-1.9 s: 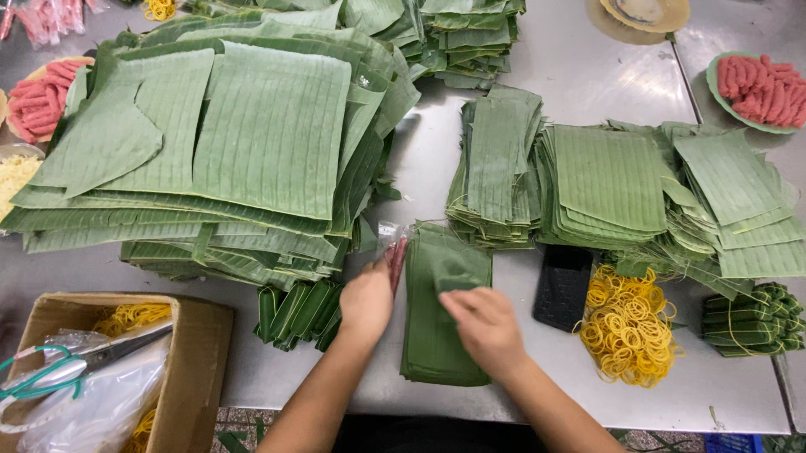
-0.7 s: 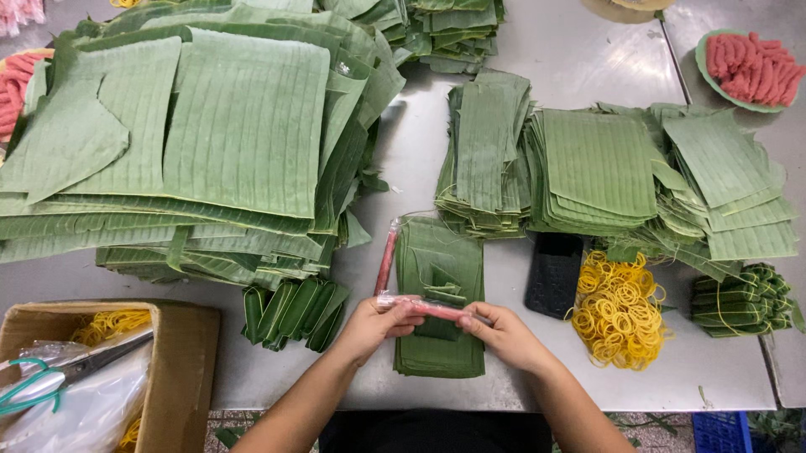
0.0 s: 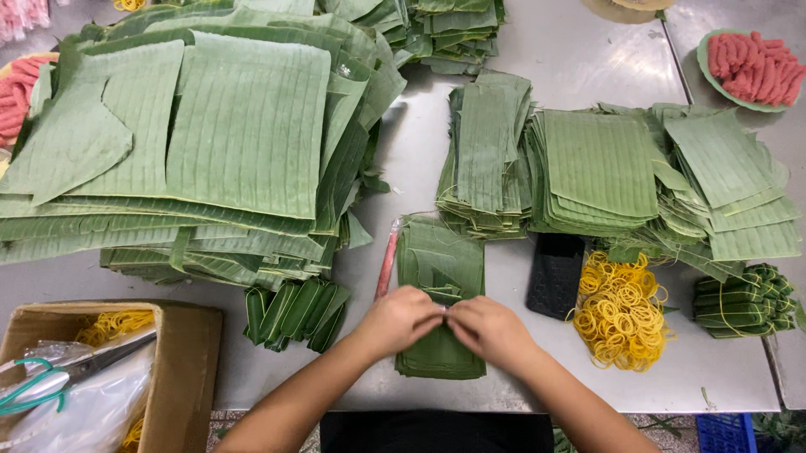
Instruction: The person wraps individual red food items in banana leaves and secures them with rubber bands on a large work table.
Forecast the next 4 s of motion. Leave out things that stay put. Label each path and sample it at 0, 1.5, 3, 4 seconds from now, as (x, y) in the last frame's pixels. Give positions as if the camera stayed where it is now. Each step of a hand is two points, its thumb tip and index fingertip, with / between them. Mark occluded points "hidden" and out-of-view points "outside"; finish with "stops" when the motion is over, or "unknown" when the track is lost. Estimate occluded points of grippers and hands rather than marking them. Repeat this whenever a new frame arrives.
banana leaf wrapper: (441, 292) (444, 300) (437, 256) (464, 297)
left hand: (438, 323)/(438, 308) (435, 333)/(443, 309) (429, 264)/(436, 235) (457, 333)/(464, 271)
right hand: (451, 326)/(447, 311) (451, 320)/(444, 304) (447, 270)/(448, 245) (461, 342)/(462, 282)

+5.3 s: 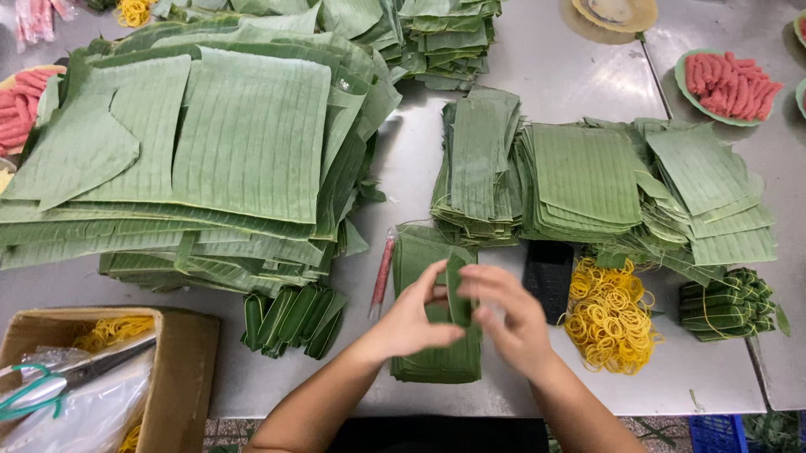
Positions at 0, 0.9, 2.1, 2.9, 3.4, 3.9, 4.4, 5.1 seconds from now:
banana leaf wrapper: (458, 292) (478, 325) (368, 269) (388, 263) (441, 306) (418, 346) (261, 320) (253, 318)
narrow banana leaf strip: (477, 157) (477, 157) (477, 157) (477, 157) (477, 157) (477, 157) (477, 150) (412, 283)
yellow rubber band: hidden hidden (461, 278) (421, 309) (440, 306) (429, 351) hidden hidden
left hand: (456, 336)/(453, 268) (481, 356)/(468, 293) (385, 316)/(384, 247) (399, 285)/(398, 241) (452, 340)/(432, 265) (407, 388)/(432, 309) (254, 352)/(257, 299) (412, 260)/(429, 256)
right hand: (470, 312)/(462, 291) (557, 268)/(562, 264) (556, 264)/(555, 280) (453, 380)/(441, 366) (461, 339)/(432, 318) (443, 324)/(428, 327) (458, 214)/(469, 181) (441, 301)/(441, 286)

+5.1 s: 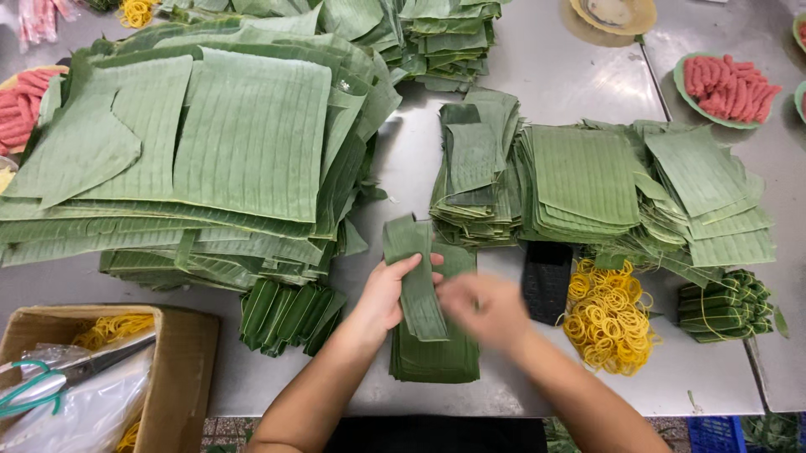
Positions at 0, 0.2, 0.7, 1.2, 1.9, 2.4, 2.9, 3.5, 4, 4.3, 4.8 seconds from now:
plastic-wrapped red meat stick: (379, 250) (379, 250) (379, 250) (379, 250) (379, 250) (379, 250) (398, 262) (433, 324) (441, 326) (437, 325) hidden
narrow banana leaf strip: (416, 278) (418, 274) (418, 269) (439, 274) (445, 361) (446, 298) (430, 298) (434, 301) (434, 301) (431, 300) (433, 291)
short pale banana leaf strip: (470, 156) (471, 158) (408, 238) (430, 240) hidden hidden hidden hidden hidden hidden hidden
left hand: (416, 255)/(433, 252) (421, 261)/(434, 251) (398, 238)/(434, 244) (434, 252)/(455, 242) (462, 323)/(473, 322) (424, 304)/(414, 287) (397, 284)/(393, 252) (408, 318)/(400, 322) (432, 353)/(447, 323) (426, 344)/(446, 328) (437, 307)/(437, 300)
right hand: (445, 296)/(445, 282) (475, 197)/(473, 183) (444, 241)/(443, 231) (567, 294)/(558, 266) (460, 342)/(461, 320) (477, 306)/(473, 288) (419, 341)/(418, 304) (454, 330)/(468, 337) (450, 356)/(447, 335) (417, 262)/(426, 266) (439, 308)/(442, 292)

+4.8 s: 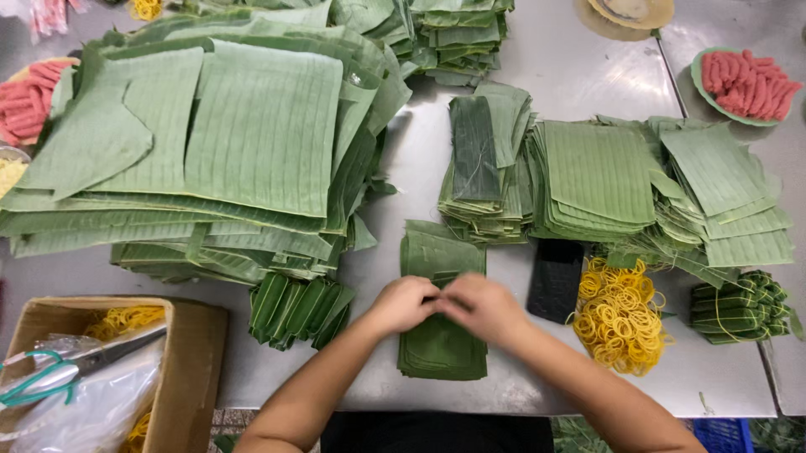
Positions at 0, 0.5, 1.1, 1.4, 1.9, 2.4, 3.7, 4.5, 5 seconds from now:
banana leaf wrapper: (442, 335) (442, 335) (442, 335) (444, 319) (447, 298) (451, 294) (463, 281) (492, 300) (514, 345)
narrow banana leaf strip: (441, 287) (446, 295) (443, 268) (433, 294) hidden hidden hidden hidden hidden
left hand: (445, 303)/(444, 297) (440, 299)/(440, 288) (437, 306)/(436, 299) (415, 356)/(424, 346) (431, 292)/(433, 283) (442, 303)/(438, 291) (471, 306)/(471, 281) (463, 325)/(455, 278) (447, 314)/(481, 330)
right hand: (447, 305)/(450, 289) (452, 304)/(455, 289) (449, 280)/(446, 261) (446, 311)/(444, 290) (457, 304)/(458, 293) (451, 309)/(451, 291) (468, 293)/(455, 269) (465, 330)/(465, 287) (460, 328)/(460, 315)

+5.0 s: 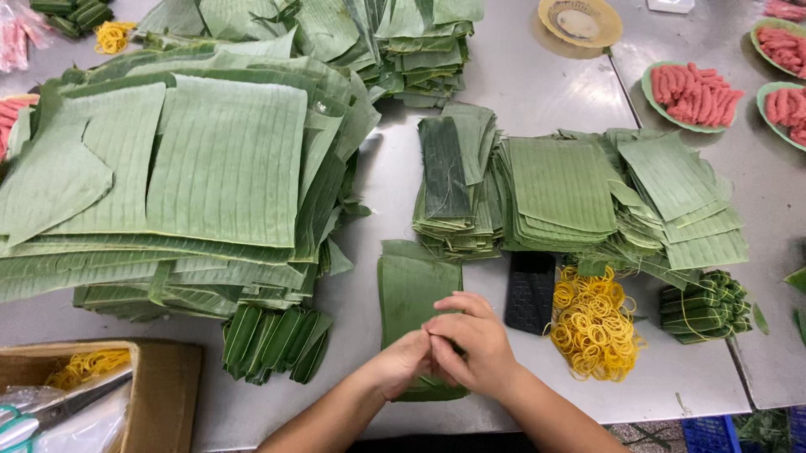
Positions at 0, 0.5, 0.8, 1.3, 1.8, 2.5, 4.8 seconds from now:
bundle of leaf parcels: (704, 307) (704, 307) (704, 307) (704, 307) (704, 307) (704, 307) (738, 285)
banana leaf wrapper: (435, 356) (449, 358) (461, 358) (457, 346) (462, 345) (407, 316) (411, 322)
yellow rubber band: hidden hidden hidden hidden (564, 327) (416, 344) (411, 321)
left hand: (421, 332)/(457, 345) (438, 383)/(451, 314) (466, 395)/(461, 318) (463, 381)/(445, 305) (464, 384)/(465, 307) (421, 353)/(405, 279) (416, 252)/(402, 226)
right hand: (432, 344)/(431, 331) (455, 323)/(447, 320) (470, 330)/(462, 326) (587, 302)/(593, 299) (582, 318)/(579, 307) (433, 374)/(432, 367) (717, 270)/(767, 263)

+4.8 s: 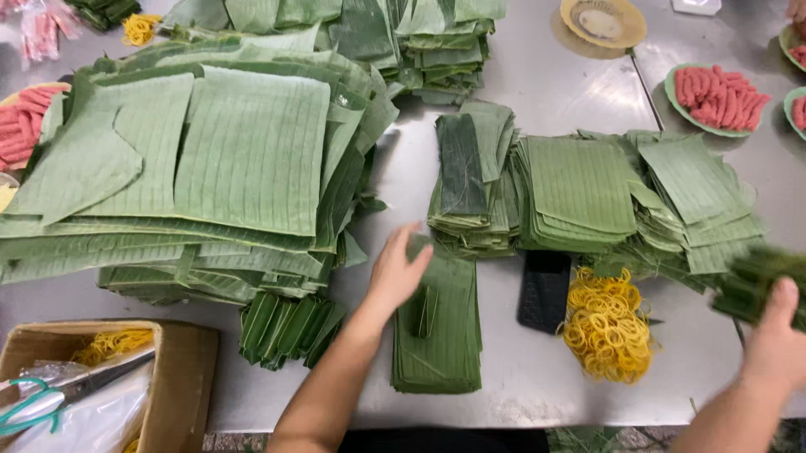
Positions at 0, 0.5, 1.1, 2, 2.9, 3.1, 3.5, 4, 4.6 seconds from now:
bundle of leaf parcels: (759, 287) (391, 173) stops
banana leaf wrapper: (422, 312) (422, 312) (421, 308) (420, 301) (328, 283) (291, 275) (209, 259) stops
dark green banana leaf strip: (461, 164) (461, 164) (461, 164) (459, 142) (456, 153) stops
yellow rubber band: (422, 312) hidden hidden (421, 297) hidden hidden hidden hidden (325, 290)
bunch of plastic-wrapped red meat sticks: hidden outside outside outside outside outside outside outside (130, 252)
left hand: (429, 244)/(416, 218) (449, 250)/(460, 243) (453, 262)/(446, 288) (408, 333)/(407, 324) (73, 297)/(65, 284) outside outside outside (175, 309)/(161, 269)
right hand: (738, 271)/(791, 265) (384, 183)/(391, 145) (439, 193)/(451, 158) (447, 201)/(472, 193) (350, 317)/(352, 296) (347, 338)/(335, 316) (415, 322)/(409, 306) (418, 321)/(414, 305) (345, 309)/(335, 288)

